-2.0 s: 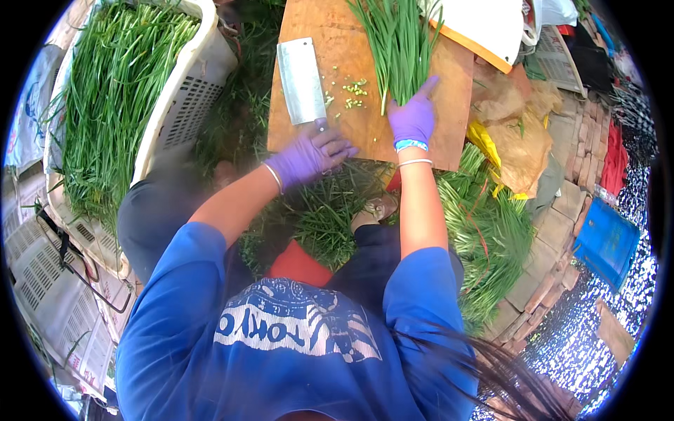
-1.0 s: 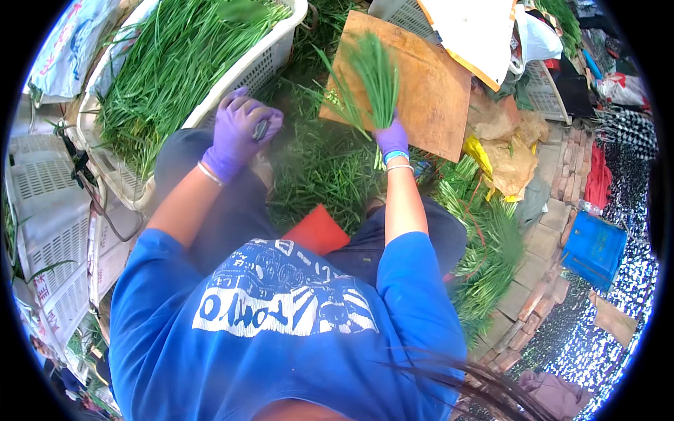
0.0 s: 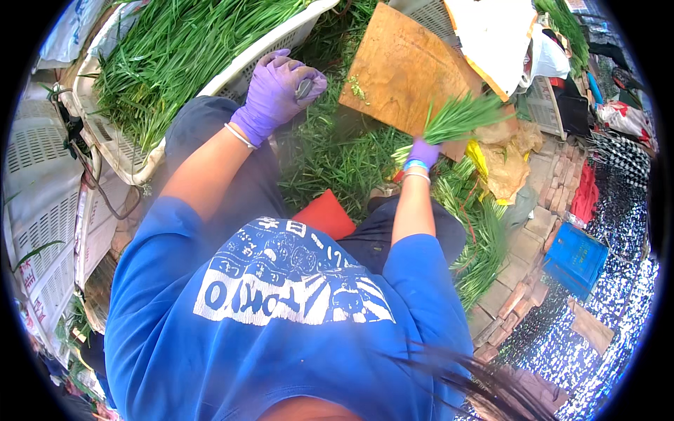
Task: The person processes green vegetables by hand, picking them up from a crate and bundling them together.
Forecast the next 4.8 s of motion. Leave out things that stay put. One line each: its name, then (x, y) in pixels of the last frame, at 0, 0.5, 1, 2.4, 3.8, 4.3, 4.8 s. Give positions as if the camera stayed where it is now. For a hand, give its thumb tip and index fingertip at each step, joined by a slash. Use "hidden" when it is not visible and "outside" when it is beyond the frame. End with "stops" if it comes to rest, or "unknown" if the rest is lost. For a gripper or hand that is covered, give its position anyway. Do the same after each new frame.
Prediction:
steel cleaver with dark handle: (303, 89) (288, 116) (433, 81) hidden (450, 108) stops
smaller bunch of trimmed chives: (451, 124) (402, 113) (529, 164) (528, 147) (442, 32) (430, 71) (431, 119)
left hand: (321, 85)/(315, 78) (318, 112)/(320, 106) (424, 138)/(434, 142) (501, 162)/(489, 144) (457, 95)/(453, 44) (435, 117)/(457, 63) (331, 77)/(343, 43)
right hand: (413, 133)/(426, 130) (386, 144)/(377, 135) (512, 183)/(506, 153) (494, 156)/(501, 139) (426, 106)/(492, 94) (457, 78)/(440, 58) (440, 99)/(432, 82)

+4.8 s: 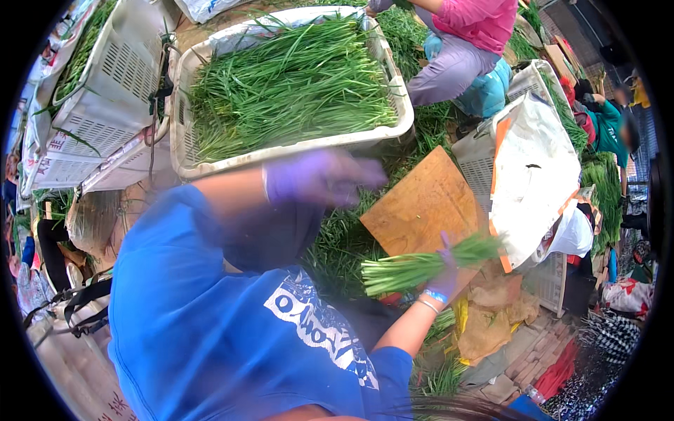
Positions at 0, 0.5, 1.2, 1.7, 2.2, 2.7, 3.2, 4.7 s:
smaller bunch of trimmed chives: (427, 265) (420, 237) stops
large bunch of long chives: hidden (323, 99) (307, 92) (284, 95) (331, 95) (391, 199) (311, 295) (405, 287)
left hand: (352, 203)/(376, 180) (326, 132)/(350, 92) (331, 121)/(332, 76) (303, 126)/(306, 104) (277, 152)/(281, 109) (199, 269)/(275, 283) (278, 288)/(321, 281) (376, 283)/(400, 286)
right hand: (442, 252)/(445, 233) (454, 239)/(487, 254) (410, 277)/(439, 274) (262, 122)/(327, 60) (357, 87)/(371, 73) (416, 207)/(452, 149) (269, 332)/(235, 331) (367, 297)/(404, 253)

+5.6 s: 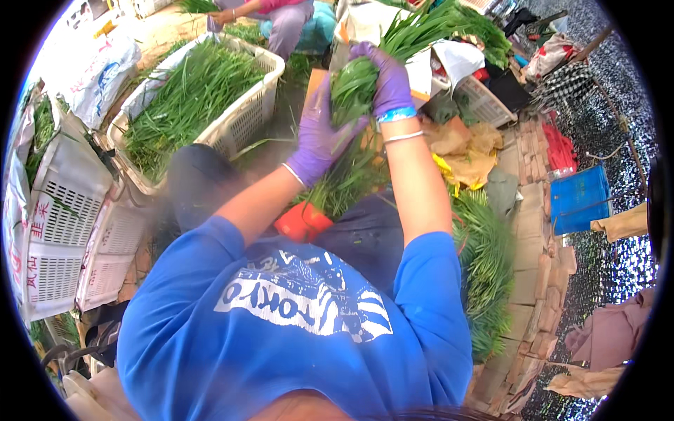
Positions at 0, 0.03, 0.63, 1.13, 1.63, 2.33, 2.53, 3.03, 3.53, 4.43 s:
large bunch of long chives: (374, 63) (377, 57) (386, 54) (363, 100) (420, 90) (365, 55) (391, 65) (399, 92) (408, 109) (397, 108)
left hand: (362, 118)/(329, 71) (360, 109)/(333, 71) (341, 93)/(346, 77) (237, 74)/(243, 87) (240, 135)/(245, 153) (359, 119)/(321, 64) (341, 139)/(343, 120) (290, 102)/(340, 104) (314, 103)/(329, 108) (302, 100)/(326, 99)
right hand: (365, 43)/(352, 48) (362, 44)/(351, 48) (376, 34)/(371, 35) (414, 39)/(407, 35) (480, 31)/(472, 28) outside outside (471, 7)/outside (481, 66)/(469, 43) (485, 59)/(470, 32)

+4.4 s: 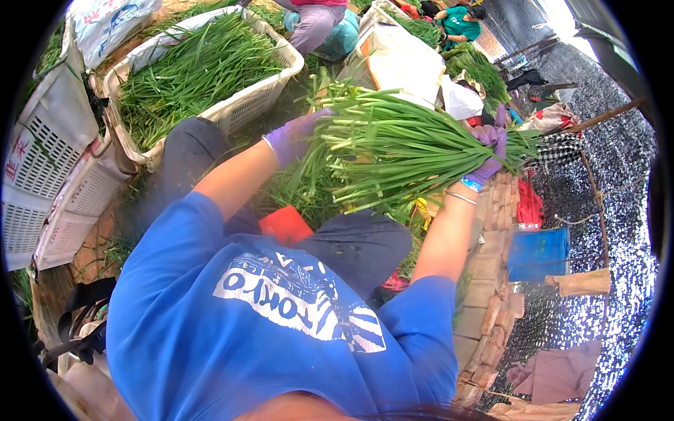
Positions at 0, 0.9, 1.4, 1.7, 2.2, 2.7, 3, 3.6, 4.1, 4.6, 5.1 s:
large bunch of long chives: (413, 147) (435, 163) (413, 159) (418, 161) (425, 167) (425, 181) (412, 188) (405, 205) (397, 203) (389, 209) (392, 214)
left hand: (331, 114)/(350, 119) (285, 137)/(305, 143) (321, 131)/(348, 133) (308, 139)/(311, 153) (340, 152)/(347, 149) (361, 164)/(366, 155) (331, 152)/(335, 153) (334, 167)/(343, 157) (333, 173)/(351, 175) (316, 174)/(338, 177) (322, 191)/(329, 189)
right hand: (504, 131)/(499, 103) (526, 156)/(528, 132) (501, 148)/(500, 122) (504, 155)/(504, 131) (503, 158)/(507, 130) (511, 178)/(518, 150) (497, 184)/(503, 157) (498, 208)/(510, 187) (494, 215)/(504, 200) (489, 210)/(478, 222) (482, 221)/(495, 206)

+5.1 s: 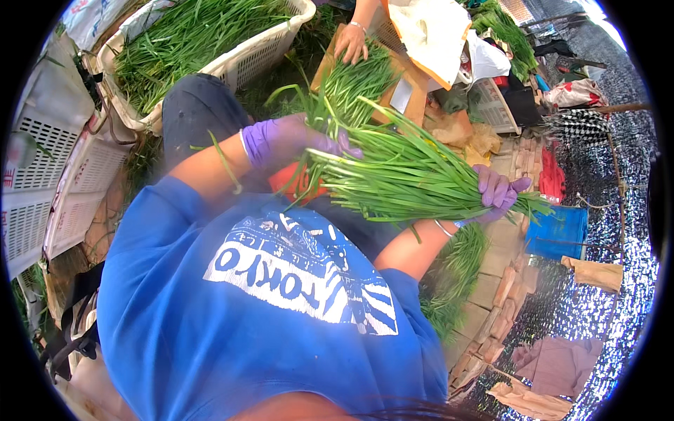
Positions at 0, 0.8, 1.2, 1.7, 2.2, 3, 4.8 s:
large bunch of long chives: (416, 174) (420, 247) (409, 252) (402, 246) (401, 249) (401, 247) (442, 83)
left hand: (336, 146)/(344, 143) (387, 177)/(385, 167) (352, 162)/(348, 158) (351, 189)/(355, 188) (349, 193)/(389, 178) (368, 189)/(359, 179) (501, 88)/(507, 77)
right hand: (515, 193)/(531, 179) (483, 288)/(496, 284) (467, 301)/(481, 297) (465, 293)/(479, 290) (464, 286)/(477, 281) (462, 283)/(470, 281) outside

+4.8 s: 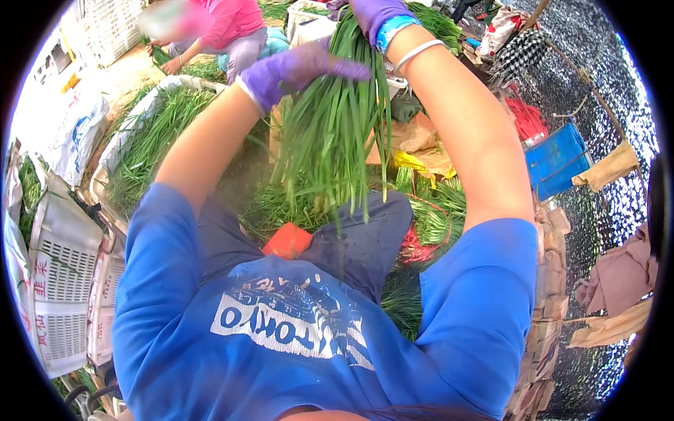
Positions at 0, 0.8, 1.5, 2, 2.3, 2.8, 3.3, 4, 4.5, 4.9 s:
large bunch of long chives: (339, 105) (410, 63) (368, 78) (417, 84) (388, 89) (401, 87) (357, 110) (391, 196) (372, 208) (372, 196)
left hand: (362, 79)/(375, 65) (301, 174)/(305, 125) (311, 117)/(345, 91) (271, 212)/(296, 198) (337, 182)/(332, 144) (278, 153)/(297, 146) (302, 160)/(304, 149) (204, 173)/(214, 166) (275, 170)/(279, 167) (318, 190)/(325, 189)
right hand: (323, 2)/(331, 10) outside outside/(417, 0) (464, 20)/(466, 25) (441, 13)/(436, 18) (444, 35)/(443, 27) (416, 47)/(411, 52) (456, 184)/(454, 185) (405, 181)/(409, 154) (375, 168)/(379, 147)

